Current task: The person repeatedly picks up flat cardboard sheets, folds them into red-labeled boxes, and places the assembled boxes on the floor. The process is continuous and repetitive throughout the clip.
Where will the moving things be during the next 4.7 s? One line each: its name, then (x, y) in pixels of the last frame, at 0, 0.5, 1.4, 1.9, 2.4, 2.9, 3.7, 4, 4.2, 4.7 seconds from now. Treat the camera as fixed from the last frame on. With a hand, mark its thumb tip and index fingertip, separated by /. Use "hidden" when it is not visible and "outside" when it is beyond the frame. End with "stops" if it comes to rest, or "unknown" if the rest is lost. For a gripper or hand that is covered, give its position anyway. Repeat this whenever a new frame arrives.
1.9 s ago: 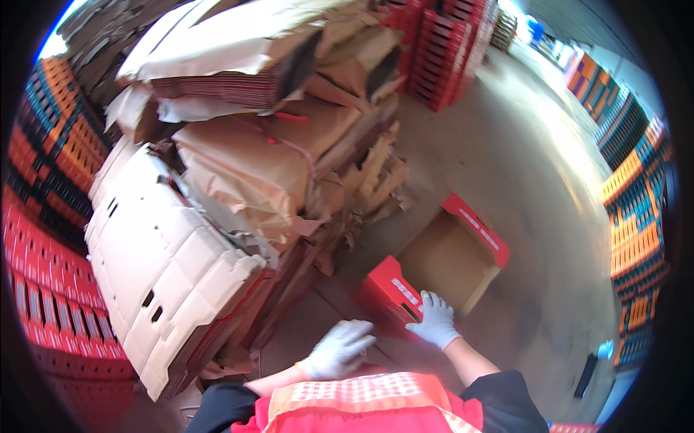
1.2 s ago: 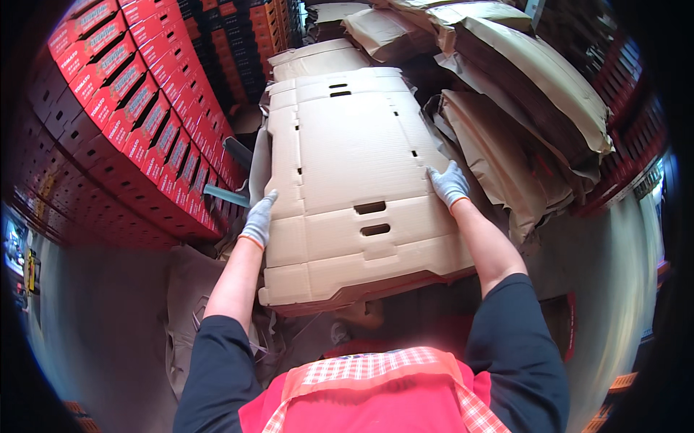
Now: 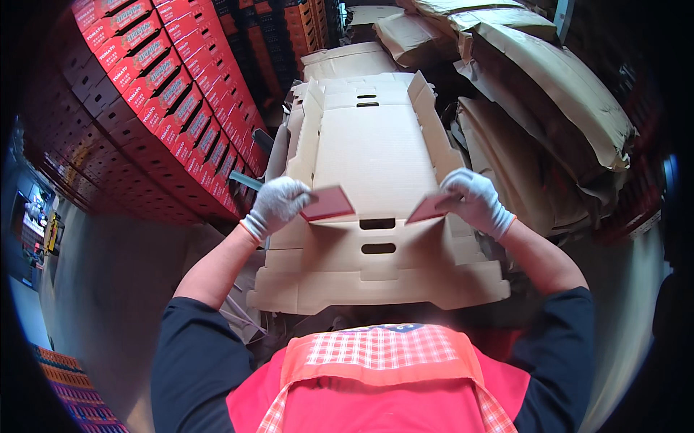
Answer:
red cardboard tomato box: (372, 168) (378, 226) (353, 157) (368, 176) (365, 163) (343, 174) (426, 136) (414, 123) (412, 120) (402, 123)
left hand: (313, 201)/(306, 197) (319, 331)/(327, 313) (382, 266)/(393, 268) (403, 207)/(404, 124) (389, 181)/(396, 106) (332, 93)/(336, 56) (464, 231)/(475, 152) (498, 219)/(415, 104) (495, 227)/(417, 126) (447, 232)/(376, 154)
right hand: (439, 205)/(449, 190) (457, 321)/(442, 309) (400, 148)/(381, 101) (406, 113)/(420, 88) (412, 103)/(422, 105) (342, 155)/(335, 99) (494, 136)/(488, 128) (453, 153)/(460, 121) (440, 147)/(451, 134) (376, 40)/(381, 47)

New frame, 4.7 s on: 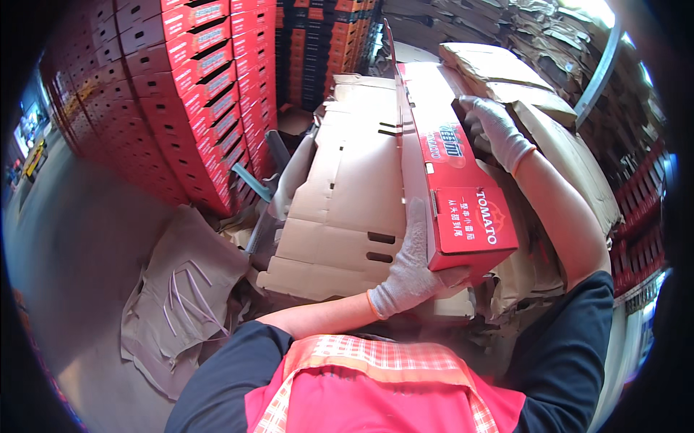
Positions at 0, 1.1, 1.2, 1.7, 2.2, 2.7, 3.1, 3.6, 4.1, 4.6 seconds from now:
red cardboard tomato box: (439, 173) (425, 215) (424, 223) (384, 249) (415, 217) (408, 205) (398, 217) (397, 210) (412, 207) (467, 203)
left hand: (470, 276)/(422, 196) (399, 211)/(379, 202) (398, 234)/(381, 219) (325, 270)/(331, 251) (345, 239)/(332, 222) (413, 303)/(416, 294) (473, 239)/(459, 175) (474, 239)/(467, 184) (411, 162)/(425, 146) (467, 269)/(498, 211)
right hand: (453, 97)/(451, 104) (470, 247)/(483, 226) (484, 245)/(494, 239) (463, 298)/(448, 278) (483, 226)/(470, 213) (450, 169)/(452, 133) (499, 172)/(508, 144) (479, 161)/(485, 169) (464, 178)/(463, 135) (454, 232)/(451, 232)

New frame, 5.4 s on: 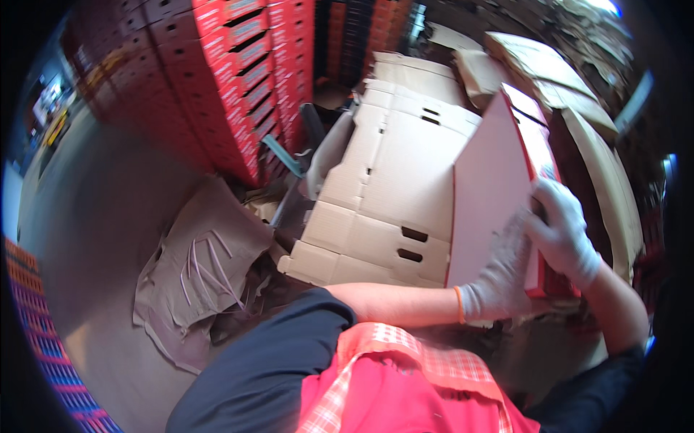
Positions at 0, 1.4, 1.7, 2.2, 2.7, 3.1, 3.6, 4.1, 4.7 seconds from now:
red cardboard tomato box: (504, 189) outside outside (518, 431) (514, 426) (536, 403) (536, 403) (536, 403) hidden
red cardboard tomato box: (407, 179) (407, 179) (407, 179) (407, 179) (407, 179) (407, 179) (415, 186) (419, 190) (439, 188)
left hand: (545, 303)/(536, 208) (434, 422)/(448, 429) (440, 419)/(449, 421) (437, 422)/(453, 422) (410, 428)/(433, 431) (370, 221)/(369, 182) (330, 162)/(338, 168) (397, 199)/(379, 170) (386, 199)/(388, 188)
right hand: (536, 215)/(541, 210) outside outside outside/(492, 432) outside/(485, 429) (450, 355)/(449, 342) (477, 222)/(501, 224) (421, 229)/(446, 205) (487, 244)/(496, 231)

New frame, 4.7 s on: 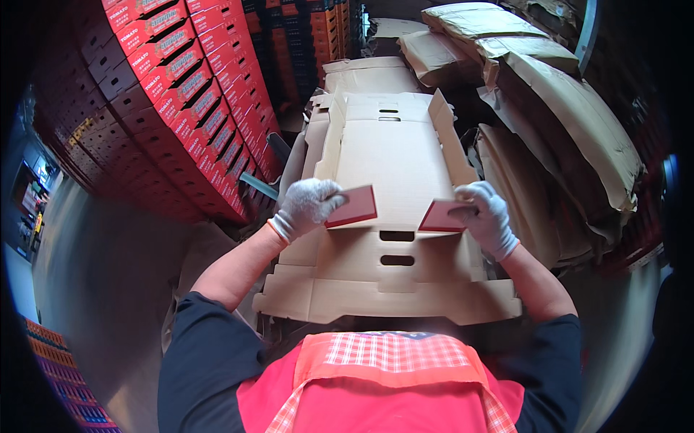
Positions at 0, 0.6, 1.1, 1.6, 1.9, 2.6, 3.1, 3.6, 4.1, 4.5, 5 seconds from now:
red cardboard tomato box: (390, 179) (380, 215) (401, 184) (349, 185) (341, 184) (345, 187) (388, 169) (438, 141) (412, 128) (410, 136) (350, 126)
left hand: (339, 204)/(338, 194) (334, 286)/(333, 274) (323, 222)/(321, 203) (396, 275)/(400, 274) (436, 237)/(405, 148) (459, 206)/(427, 132) (329, 324)/(307, 216) (482, 242)/(477, 152) (493, 248)/(411, 138) (471, 251)/(438, 170) (430, 302)/(441, 254)
right hand: (455, 219)/(459, 204) (457, 280)/(449, 267) (473, 189)/(461, 175) (382, 148)/(389, 116) (423, 124)/(428, 105) (426, 122)/(434, 125) (472, 125)/(468, 108) (515, 151)/(500, 137) (445, 171)/(462, 159) (368, 159)/(359, 139) (391, 157)/(393, 145)

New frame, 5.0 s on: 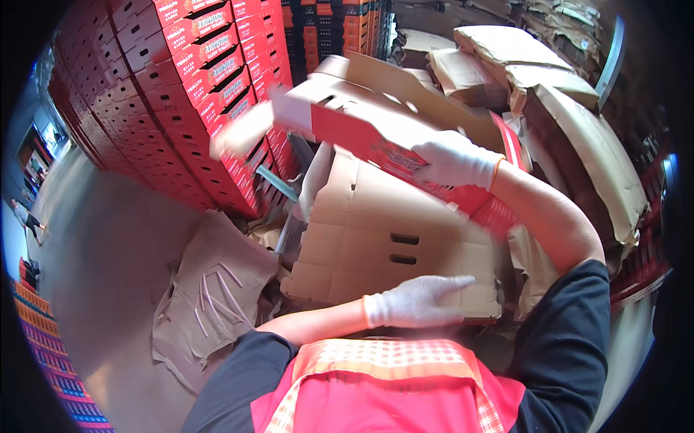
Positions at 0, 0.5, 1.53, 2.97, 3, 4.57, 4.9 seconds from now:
red cardboard tomato box: (390, 135) (420, 224) (435, 216) (419, 203) (417, 204) (502, 183) (490, 184)
left hand: (453, 312)/(465, 268) (318, 250)/(350, 233) (351, 229)/(348, 206) (510, 245)/(486, 185) (509, 247)/(487, 187) (546, 296)/(509, 181) (516, 298)/(501, 202)
right hand: (426, 170)/(428, 159) (471, 288)/(452, 260) (474, 254)/(482, 230) (519, 166)/(528, 171) (513, 165)/(521, 170) (517, 216)/(527, 209) (448, 190)/(451, 174)

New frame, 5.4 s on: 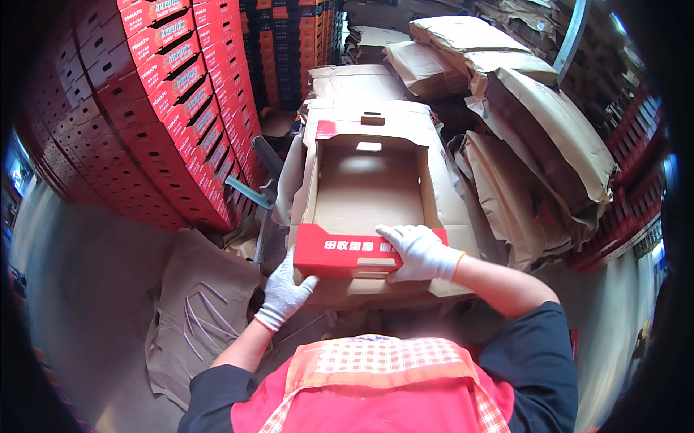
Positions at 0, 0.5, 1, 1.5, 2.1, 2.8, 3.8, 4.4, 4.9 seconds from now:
red cardboard tomato box: (369, 200) (562, 256) (564, 371) (562, 372) (565, 368) (572, 344) (572, 344) hidden hidden
red cardboard tomato box: (450, 206) (450, 206) (450, 206) (450, 206) (450, 206) (450, 206) (403, 177) (435, 181) (485, 223)
left hand: (318, 271)/(301, 241) (407, 319)/(416, 306) (493, 398)/(505, 394) (498, 396)/(513, 388) (497, 394)/(512, 388) (338, 223)/(328, 189) (351, 199)/(331, 180) (331, 227)/(334, 214) (368, 337)/(359, 317)
right hand: (388, 280)/(381, 232) (503, 348)/(547, 309) (528, 404)/(558, 387) (532, 399)/(558, 386) (523, 398)/(551, 383) (473, 315)/(473, 302) (411, 227)/(426, 199) (457, 243)/(453, 230) (471, 330)/(451, 316)

